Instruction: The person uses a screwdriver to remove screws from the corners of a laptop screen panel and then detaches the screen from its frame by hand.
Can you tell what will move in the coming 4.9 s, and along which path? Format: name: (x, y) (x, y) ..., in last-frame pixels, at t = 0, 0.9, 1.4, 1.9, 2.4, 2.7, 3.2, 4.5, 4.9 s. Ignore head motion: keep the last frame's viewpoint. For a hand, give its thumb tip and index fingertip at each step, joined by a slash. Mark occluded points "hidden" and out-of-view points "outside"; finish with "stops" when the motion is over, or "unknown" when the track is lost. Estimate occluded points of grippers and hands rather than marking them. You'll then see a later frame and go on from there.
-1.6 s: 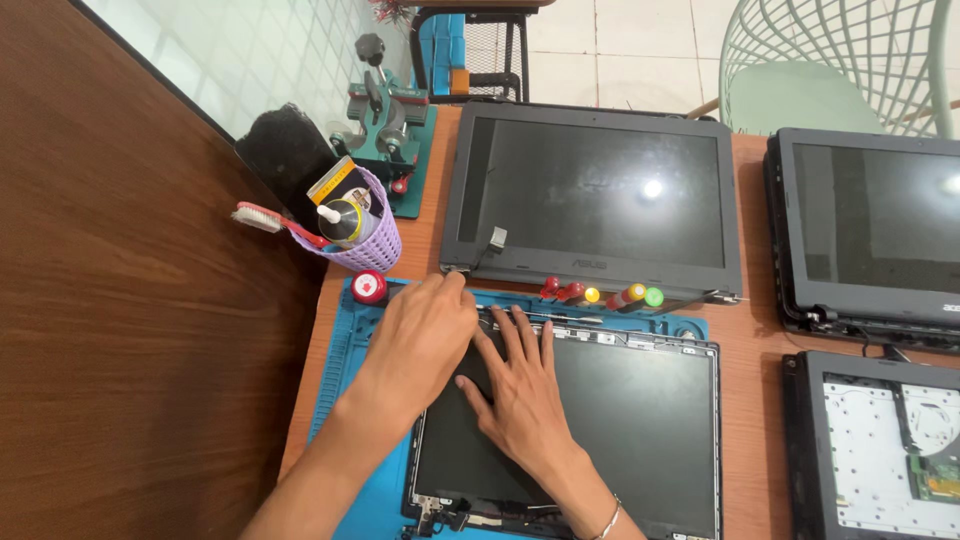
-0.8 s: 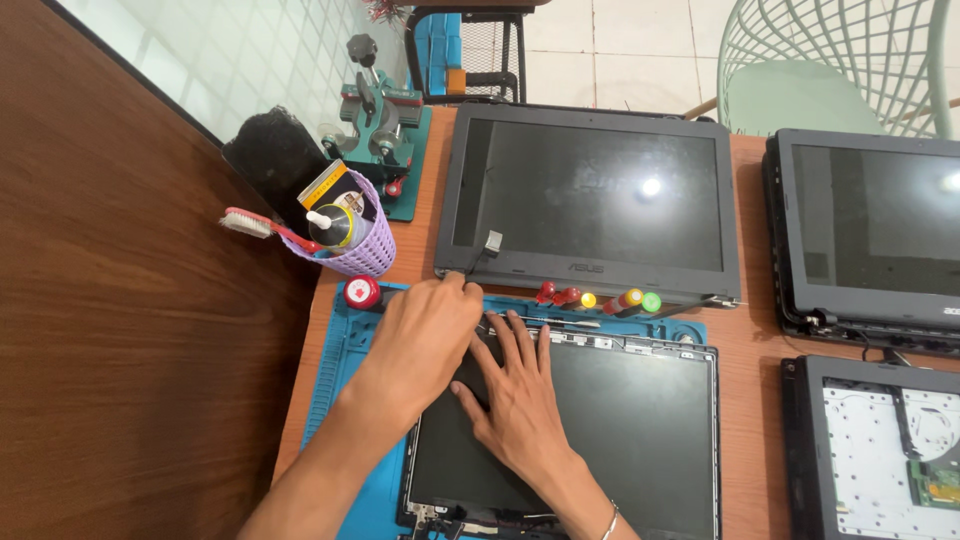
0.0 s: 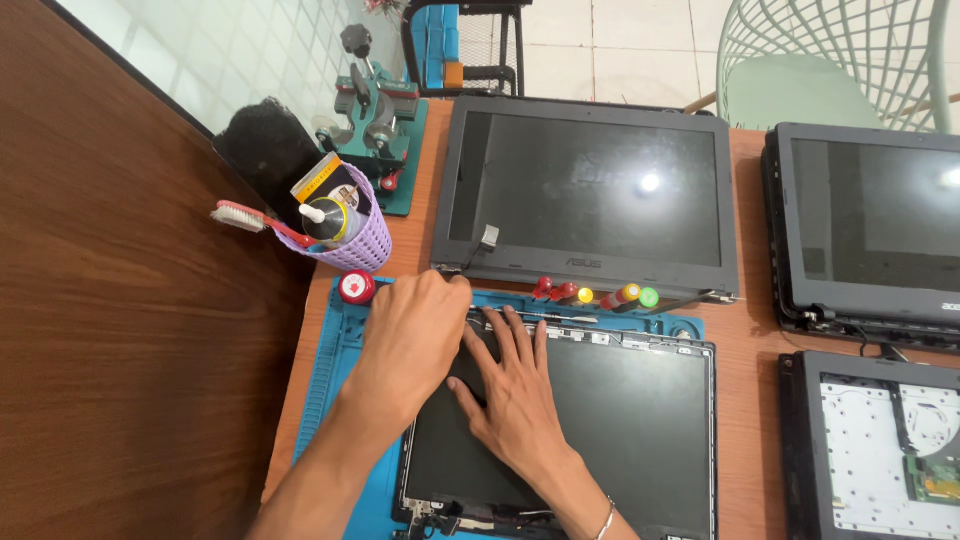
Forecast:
left hand: (450, 307)/(442, 308) (439, 319)/(447, 305) (442, 309)/(438, 308) (452, 316)/(455, 301) (450, 317)/(443, 307) (439, 315)/(446, 294) (454, 308)/(451, 287) (444, 319)/(445, 302) (454, 305)/(446, 304)

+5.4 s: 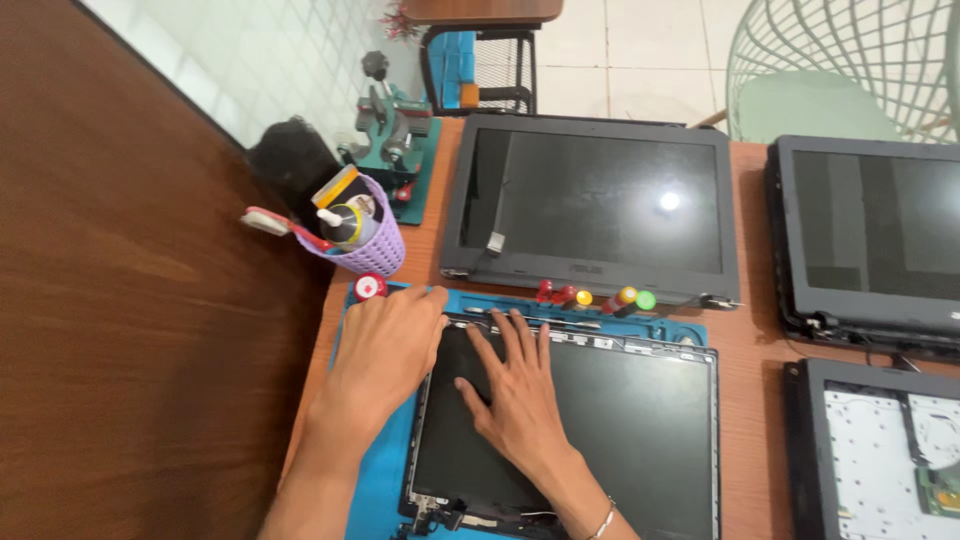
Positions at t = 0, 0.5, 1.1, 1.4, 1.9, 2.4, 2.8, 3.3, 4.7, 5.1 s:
left hand: (441, 314)/(431, 309) (422, 320)/(410, 320) (421, 318)/(432, 307) (424, 323)/(435, 303) (446, 314)/(441, 310) (440, 311)/(438, 304) (434, 330)/(436, 305) (434, 322)/(439, 298) (438, 332)/(439, 302) (430, 313)/(430, 299)

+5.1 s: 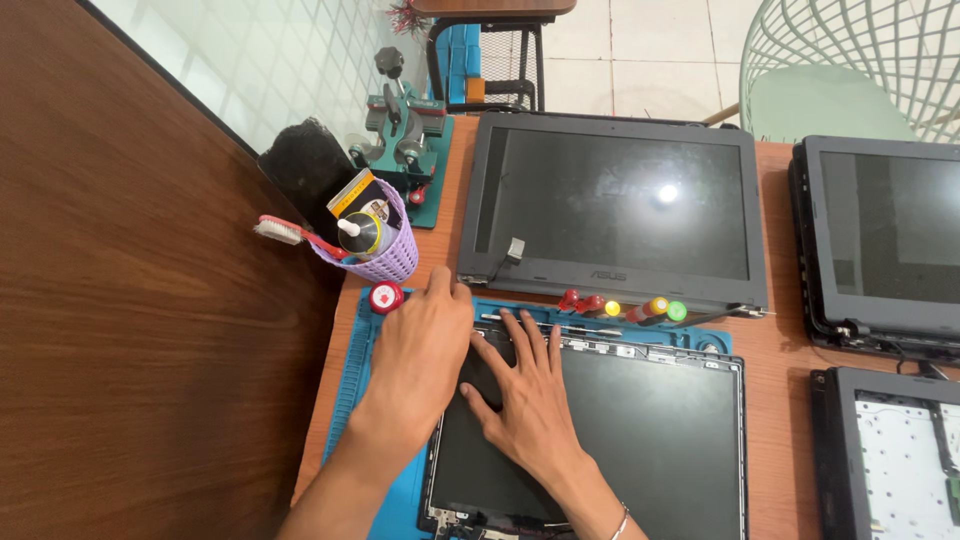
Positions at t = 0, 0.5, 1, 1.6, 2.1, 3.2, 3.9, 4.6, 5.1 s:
yellow-green screwdriver: hidden hidden hidden hidden (413, 343) (377, 379) (373, 381) (384, 402) (400, 518)
left hand: (443, 321)/(443, 306) (438, 319)/(438, 307) (439, 321)/(439, 307) (428, 334)/(432, 319) (415, 343)/(402, 330) (375, 388)/(368, 380) (372, 390)/(365, 384) (381, 410)/(372, 405) (402, 523)/(391, 517)
right hand: (467, 390)/(473, 331) (467, 392)/(473, 329) (467, 391)/(471, 330) (467, 391)/(473, 332) (465, 391)/(471, 332) (430, 401)/(428, 353) (443, 404)/(451, 346) (460, 423)/(468, 358) (476, 487)/(469, 445)

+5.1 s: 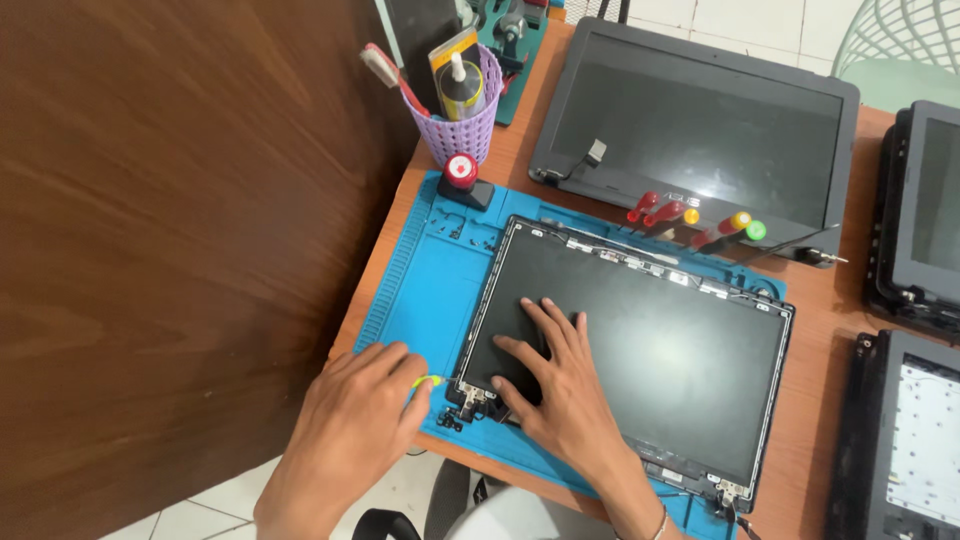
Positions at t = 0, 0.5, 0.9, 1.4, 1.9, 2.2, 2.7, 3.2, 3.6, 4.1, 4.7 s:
yellow-green screwdriver: (427, 381) (446, 397) hidden hidden hidden hidden hidden hidden hidden (458, 395) (425, 311)
laptop screen panel without bezel: (624, 354) (624, 354) (624, 354) (624, 354) (624, 354) (624, 354) (624, 354) (624, 354) (624, 354) (624, 354) (599, 364)
left hand: (429, 384)/(418, 379) (439, 406)/(428, 405) (442, 416)/(444, 401) (446, 422)/(460, 410) (452, 415)/(458, 407) (453, 411)/(458, 409) (455, 409)/(455, 407) (453, 409)/(450, 404) (447, 409)/(448, 405) (430, 412)/(439, 384) (407, 331)/(429, 345)
right hand: (497, 382)/(498, 344) (491, 431)/(496, 426) (491, 426)/(489, 400) (490, 426)/(489, 403) (489, 427)/(484, 403) (490, 429)/(484, 402) (490, 430)/(484, 402) (490, 429)/(484, 405) (489, 429)/(482, 404) (498, 433)/(492, 403) (711, 417)/(782, 382)

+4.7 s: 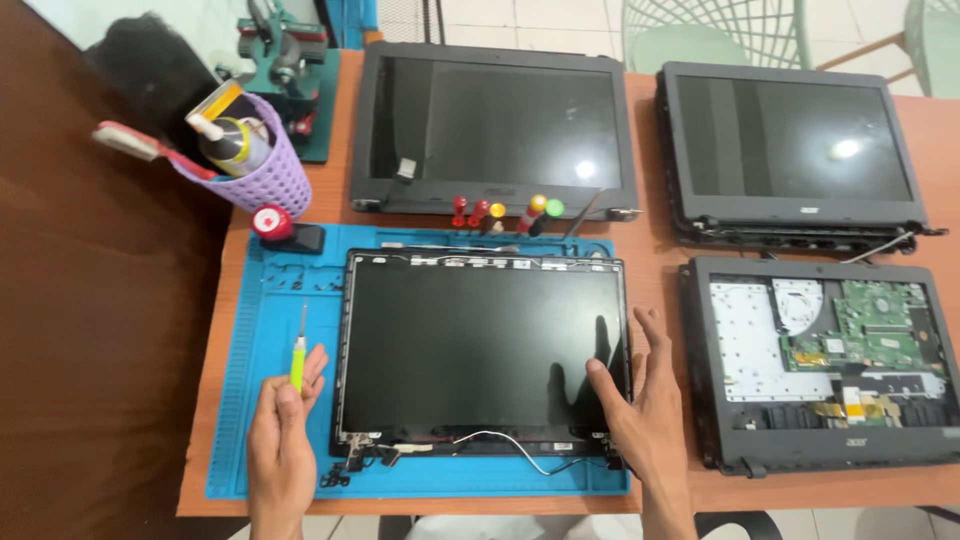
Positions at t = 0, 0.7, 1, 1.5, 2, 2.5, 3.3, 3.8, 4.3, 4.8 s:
yellow-green screwdriver: (298, 357) (304, 351) (305, 347) (315, 329) (298, 421) (325, 436) hidden hidden hidden hidden
laptop screen panel without bezel: (483, 351) (490, 352) (492, 347) (498, 336) (515, 323) stops
left hand: (281, 384)/(316, 389) (290, 368)/(322, 388) (289, 360)/(322, 379) (300, 354)/(332, 364) (297, 427)/(289, 413) (325, 439)/(316, 440) (352, 429)/(356, 406) (357, 446)/(368, 414) (358, 429)/(357, 418) (378, 409)/(358, 414)
right hand: (592, 365)/(640, 312) (624, 381)/(650, 315) (624, 380)/(651, 310) (601, 363)/(637, 303) (417, 432)/(403, 391) (413, 435)/(394, 412) stops

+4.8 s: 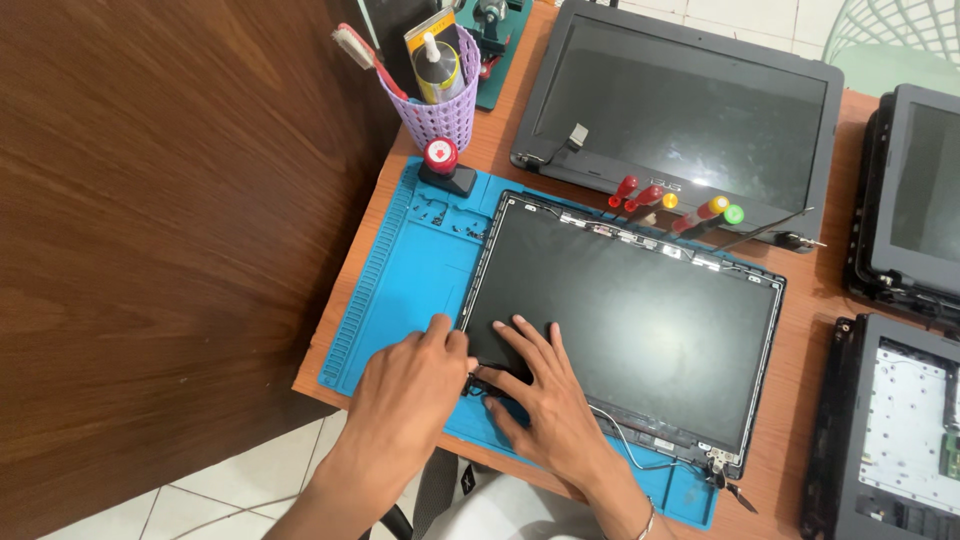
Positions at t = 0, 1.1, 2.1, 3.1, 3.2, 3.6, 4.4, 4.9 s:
yellow-green screwdriver: hidden hidden hidden (423, 258) (423, 258) (407, 262) (438, 376) hidden
left hand: (463, 366)/(444, 364) (449, 376)/(448, 367) (445, 368)/(429, 371) (408, 277)/(417, 252) (408, 277)/(417, 252) (392, 279)/(399, 258) (434, 381)/(422, 382) (442, 386)/(440, 380)
right hand: (489, 404)/(476, 372) (489, 404)/(476, 372) (487, 405)/(478, 372) (451, 293)/(457, 232) (450, 291)/(456, 236) (457, 291)/(468, 228) (491, 384)/(486, 364) (490, 388)/(485, 366)

